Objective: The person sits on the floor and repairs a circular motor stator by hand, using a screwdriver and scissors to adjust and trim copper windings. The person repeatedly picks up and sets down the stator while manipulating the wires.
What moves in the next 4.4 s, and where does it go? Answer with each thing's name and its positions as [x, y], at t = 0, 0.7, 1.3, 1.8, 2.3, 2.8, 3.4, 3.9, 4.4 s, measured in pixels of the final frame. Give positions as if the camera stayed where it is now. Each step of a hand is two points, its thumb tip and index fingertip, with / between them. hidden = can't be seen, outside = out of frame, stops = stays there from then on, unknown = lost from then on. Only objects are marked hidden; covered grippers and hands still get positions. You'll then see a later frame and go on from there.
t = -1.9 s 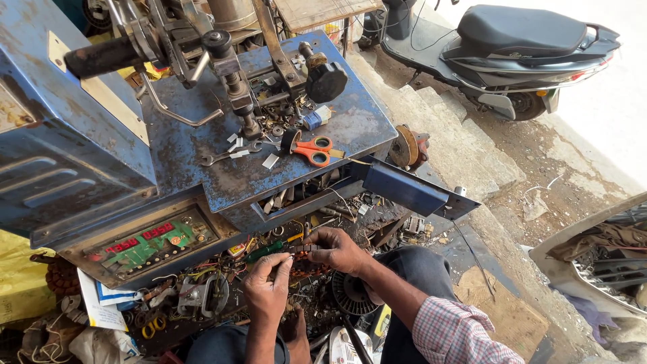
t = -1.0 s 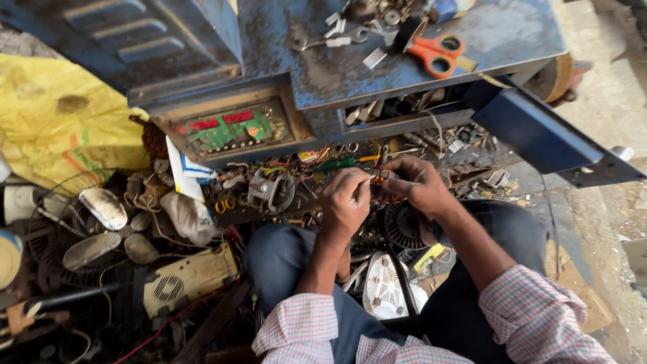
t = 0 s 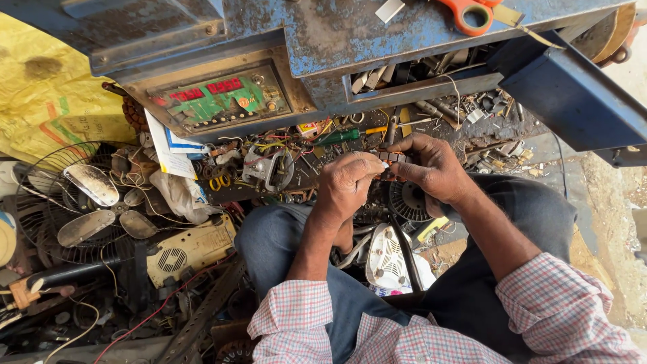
left hand: [377, 169]/[381, 165] [380, 166]/[386, 162] [383, 167]/[388, 159] [382, 164]/[380, 144] [387, 160]/[386, 146] [386, 154]/[388, 142] [381, 161]/[386, 141] [377, 156]/[378, 143] [371, 163]/[371, 151]
right hand: [395, 168]/[390, 154] [392, 167]/[390, 152] [392, 165]/[390, 151] [393, 166]/[391, 148] [396, 165]/[399, 148] [395, 161]/[395, 141] [395, 162]/[395, 140] [387, 161]/[392, 145] [389, 176]/[389, 148]

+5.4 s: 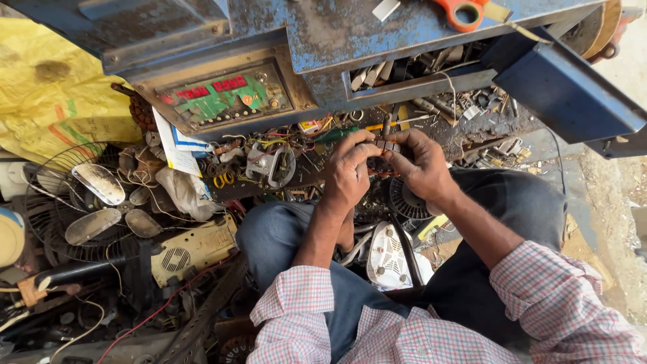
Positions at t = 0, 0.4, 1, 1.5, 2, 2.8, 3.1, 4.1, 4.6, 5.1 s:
circular motor stator with copper windings: [384, 154] [385, 154] [372, 164] [379, 152] stops
small white insulation piece: hidden hidden hidden hidden hidden outside outside [368, 145] [374, 149] [376, 152]
left hand: [366, 152]/[376, 150] [371, 147]/[378, 137] outside outside outside outside [323, 30]/[330, 25] [366, 154]/[368, 141] [369, 156]/[373, 148] [368, 156]/[373, 151]

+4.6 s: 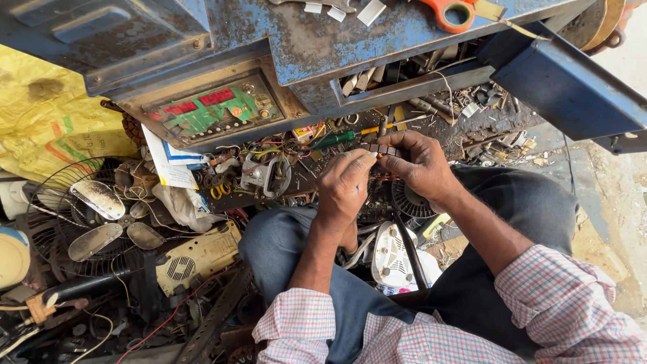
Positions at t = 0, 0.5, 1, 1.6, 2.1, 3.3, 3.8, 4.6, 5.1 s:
circular motor stator with copper windings: [380, 158] [380, 159] [382, 159] [372, 162] [367, 164] [376, 158] [372, 160] [362, 168] [373, 169]
small white insulation piece: [337, 13] [337, 13] [337, 13] [337, 13] [337, 13] [337, 13] [337, 13] [337, 13] [346, 96]
left hand: [369, 162]/[372, 154] [368, 161]/[373, 157] [371, 165]/[377, 157] [369, 163]/[367, 144] [367, 163]/[364, 151] [354, 162]/[366, 156] [360, 160]/[367, 158] [341, 83]/[329, 44] [363, 77]/[361, 49]

